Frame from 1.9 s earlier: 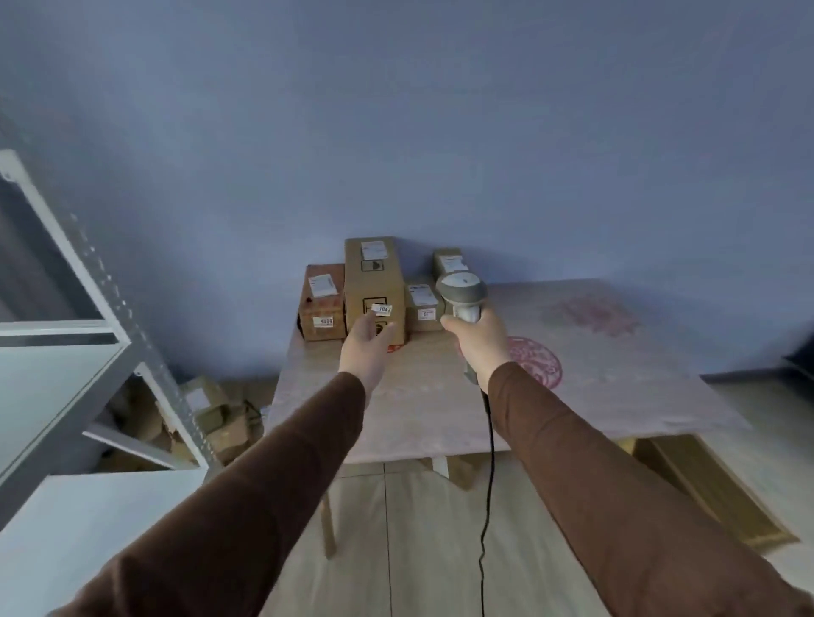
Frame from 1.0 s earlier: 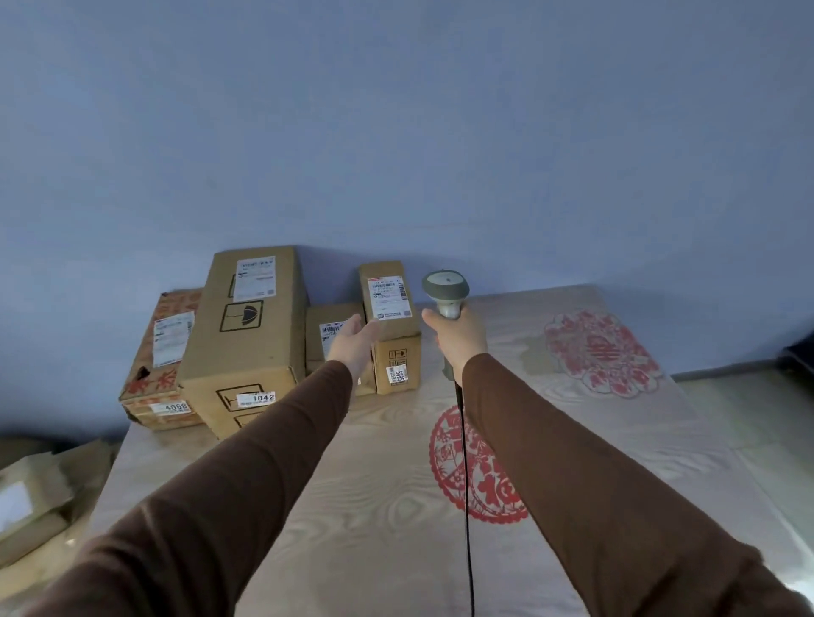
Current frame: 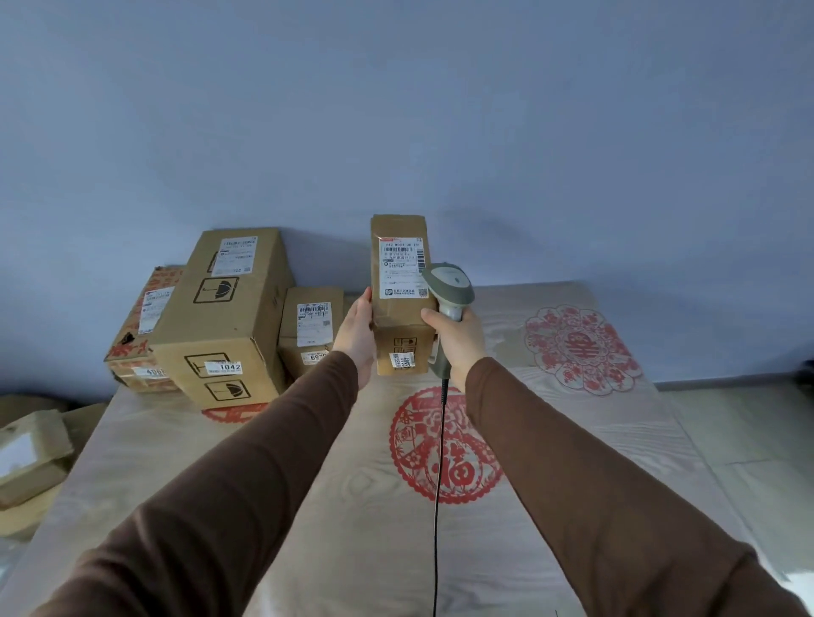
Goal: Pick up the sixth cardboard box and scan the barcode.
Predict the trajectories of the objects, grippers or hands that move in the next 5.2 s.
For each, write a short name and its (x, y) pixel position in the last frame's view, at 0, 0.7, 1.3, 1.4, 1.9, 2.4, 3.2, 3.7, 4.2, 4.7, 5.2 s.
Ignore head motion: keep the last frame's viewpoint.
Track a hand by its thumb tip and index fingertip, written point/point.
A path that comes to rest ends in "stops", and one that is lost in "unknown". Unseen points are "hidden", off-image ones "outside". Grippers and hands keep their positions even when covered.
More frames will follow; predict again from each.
grey corded barcode scanner: (449, 299) (717, 352) (776, 356) (810, 378) outside hidden hidden hidden (702, 402) hidden hidden
tall narrow cardboard box: (402, 293) (564, 269) (560, 165) (505, 159) (495, 240) (480, 211) (439, 177) (457, 168) (361, 174) hidden hidden
left hand: (366, 299)/(381, 289) (488, 356)/(539, 379) (460, 311)/(525, 294) (444, 309)/(509, 289) (451, 373)/(515, 355) (402, 368)/(498, 349) (400, 341)/(486, 311) (412, 334)/(512, 312) (283, 400)/(408, 339) unknown
right hand: (423, 315)/(428, 308) (658, 379)/(651, 337) (715, 391)/(684, 361) (762, 406)/(689, 388) (812, 491)/(737, 475) unknown

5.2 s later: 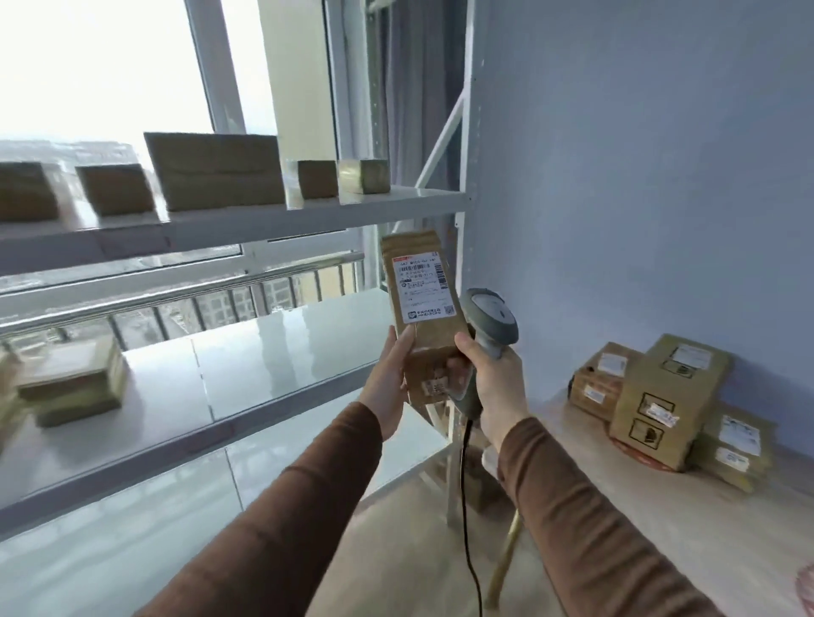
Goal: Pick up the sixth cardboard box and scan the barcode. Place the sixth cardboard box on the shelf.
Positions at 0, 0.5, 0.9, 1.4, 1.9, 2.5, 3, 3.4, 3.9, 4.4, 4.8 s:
grey corded barcode scanner: (490, 329) (259, 323) (208, 313) (186, 313) (205, 302) (400, 318) (719, 404) outside outside (803, 447) (802, 462)
tall narrow cardboard box: (425, 312) (195, 329) (158, 322) (147, 339) (133, 331) (161, 341) stops
left hand: (414, 323)/(426, 319) (200, 333)/(208, 327) (157, 323)/(160, 323) (137, 316)/(140, 325) (148, 295)/(133, 284) (360, 326)/(365, 311) (619, 391)/(620, 376) (724, 430)/(714, 416) (748, 428)/(727, 417) (737, 431)/(702, 416) (722, 440)/(705, 435)
right hand: (457, 336)/(462, 329) (235, 329)/(236, 328) (189, 317)/(188, 318) (165, 319)/(171, 321) (186, 307)/(195, 310) (387, 327)/(391, 327) (689, 409)/(695, 414) (803, 442)/outside (813, 429)/outside (775, 445)/(781, 447) (776, 461)/(782, 462)

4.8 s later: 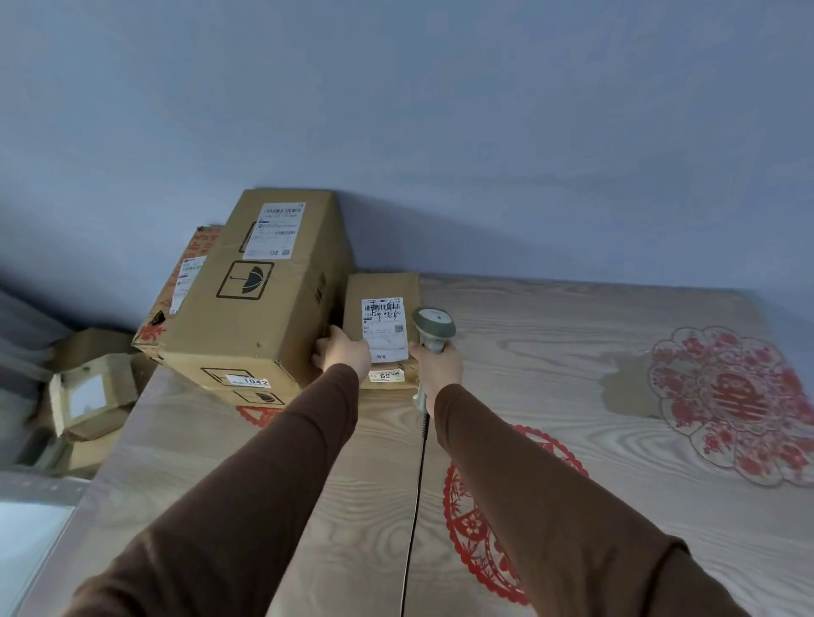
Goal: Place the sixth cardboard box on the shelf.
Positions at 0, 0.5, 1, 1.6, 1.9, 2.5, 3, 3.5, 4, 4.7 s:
grey corded barcode scanner: (434, 332) (487, 345) outside hidden hidden hidden hidden hidden hidden hidden
small flat cardboard box: (383, 329) (416, 327) (216, 460) hidden hidden hidden hidden hidden hidden hidden
left hand: (356, 345)/(343, 339) (391, 353)/(376, 342) outside/(133, 495) unknown
right hand: (410, 347)/(416, 345) (454, 365)/(460, 357) outside unknown

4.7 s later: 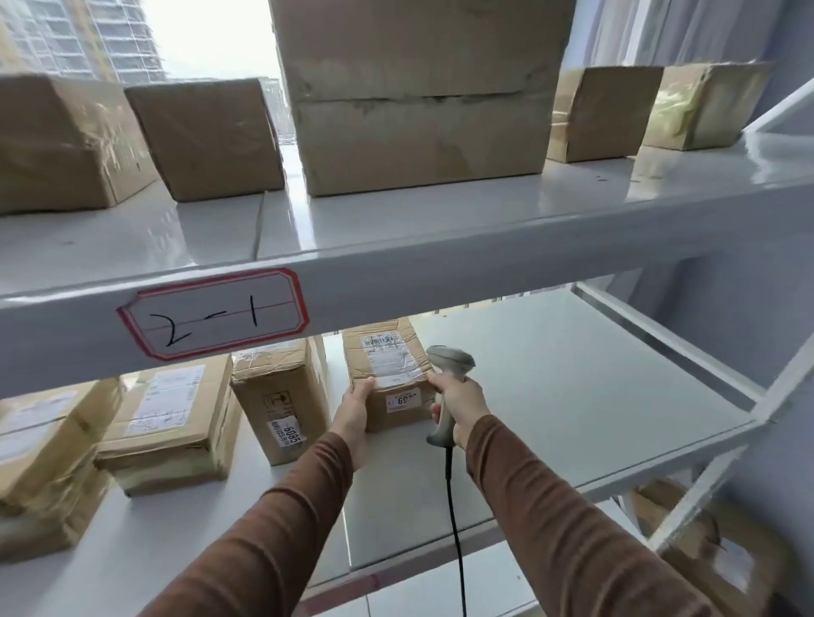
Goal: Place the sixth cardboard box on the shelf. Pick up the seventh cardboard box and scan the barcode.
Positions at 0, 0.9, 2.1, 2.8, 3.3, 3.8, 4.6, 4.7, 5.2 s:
grey corded barcode scanner: (450, 369) (632, 398) outside outside hidden hidden hidden hidden hidden
left hand: (374, 378)/(385, 380) (558, 385)/(531, 339) outside outside unknown
right hand: (428, 374)/(432, 382) (610, 412)/(617, 417) outside outside unknown

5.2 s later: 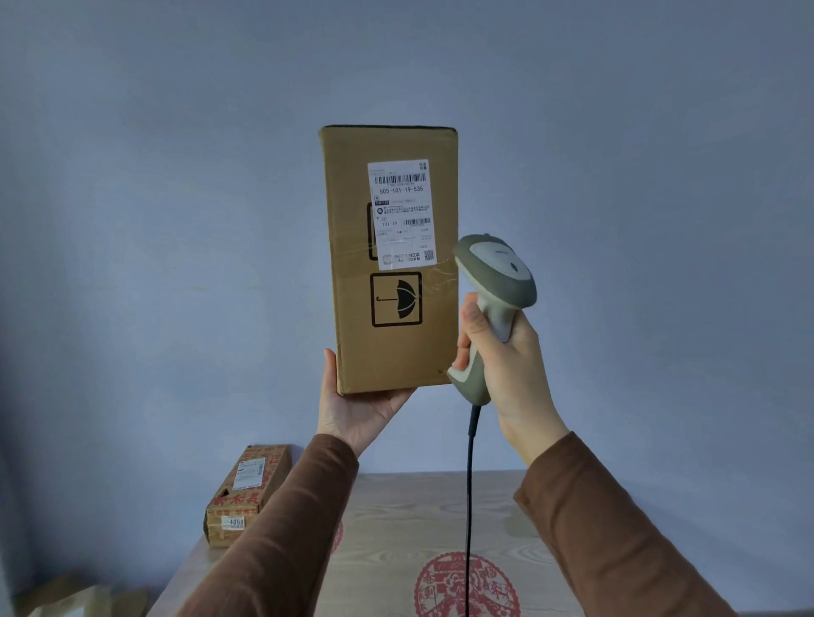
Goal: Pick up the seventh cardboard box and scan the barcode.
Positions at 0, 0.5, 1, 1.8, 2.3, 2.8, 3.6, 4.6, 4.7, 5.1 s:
grey corded barcode scanner: (496, 293) (453, 285) (456, 275) (470, 273) (486, 364) (407, 368) outside outside outside outside
large cardboard box with umbrella symbols: (392, 260) (402, 283) (404, 286) (415, 292) (396, 269) (319, 263) outside outside outside outside
left hand: (342, 343)/(397, 348) (348, 361)/(399, 368) (348, 364)/(396, 369) (356, 365)/(401, 372) (339, 357)/(393, 362) (229, 353)/(266, 351) outside outside outside outside
right hand: (468, 298)/(461, 309) (427, 290)/(436, 304) (430, 279)/(440, 292) (443, 278)/(455, 290) (465, 362)/(456, 363) (376, 370)/(375, 367) outside outside outside outside

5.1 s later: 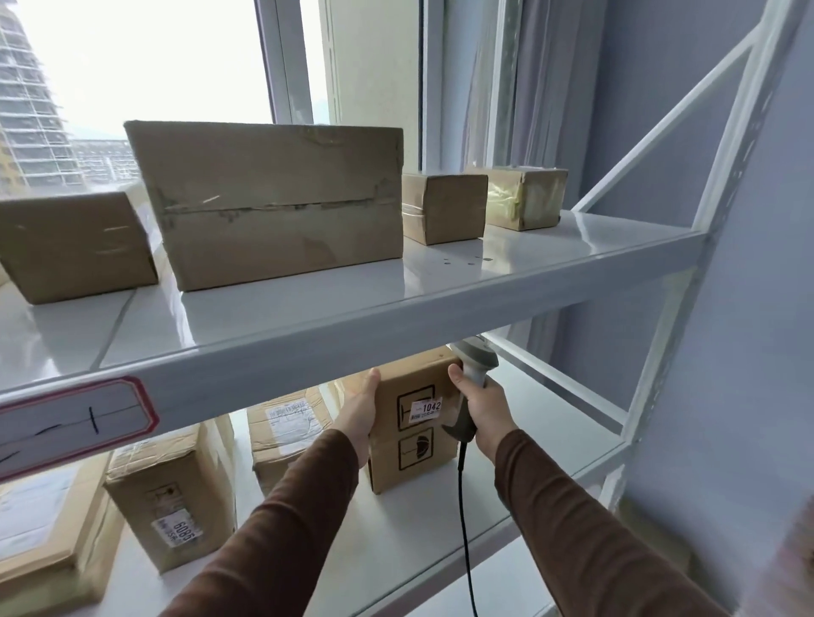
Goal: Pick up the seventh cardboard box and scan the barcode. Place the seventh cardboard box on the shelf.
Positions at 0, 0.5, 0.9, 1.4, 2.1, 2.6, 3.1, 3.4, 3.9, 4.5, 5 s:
grey corded barcode scanner: (473, 363) (554, 373) outside outside outside outside hidden hidden hidden hidden hidden
left hand: (377, 367)/(392, 389) (504, 376)/(474, 335) (812, 512)/(761, 461) outside outside/(807, 511) outside outside unknown
right hand: (447, 369)/(449, 373) (526, 380)/(533, 381) outside outside outside outside unknown

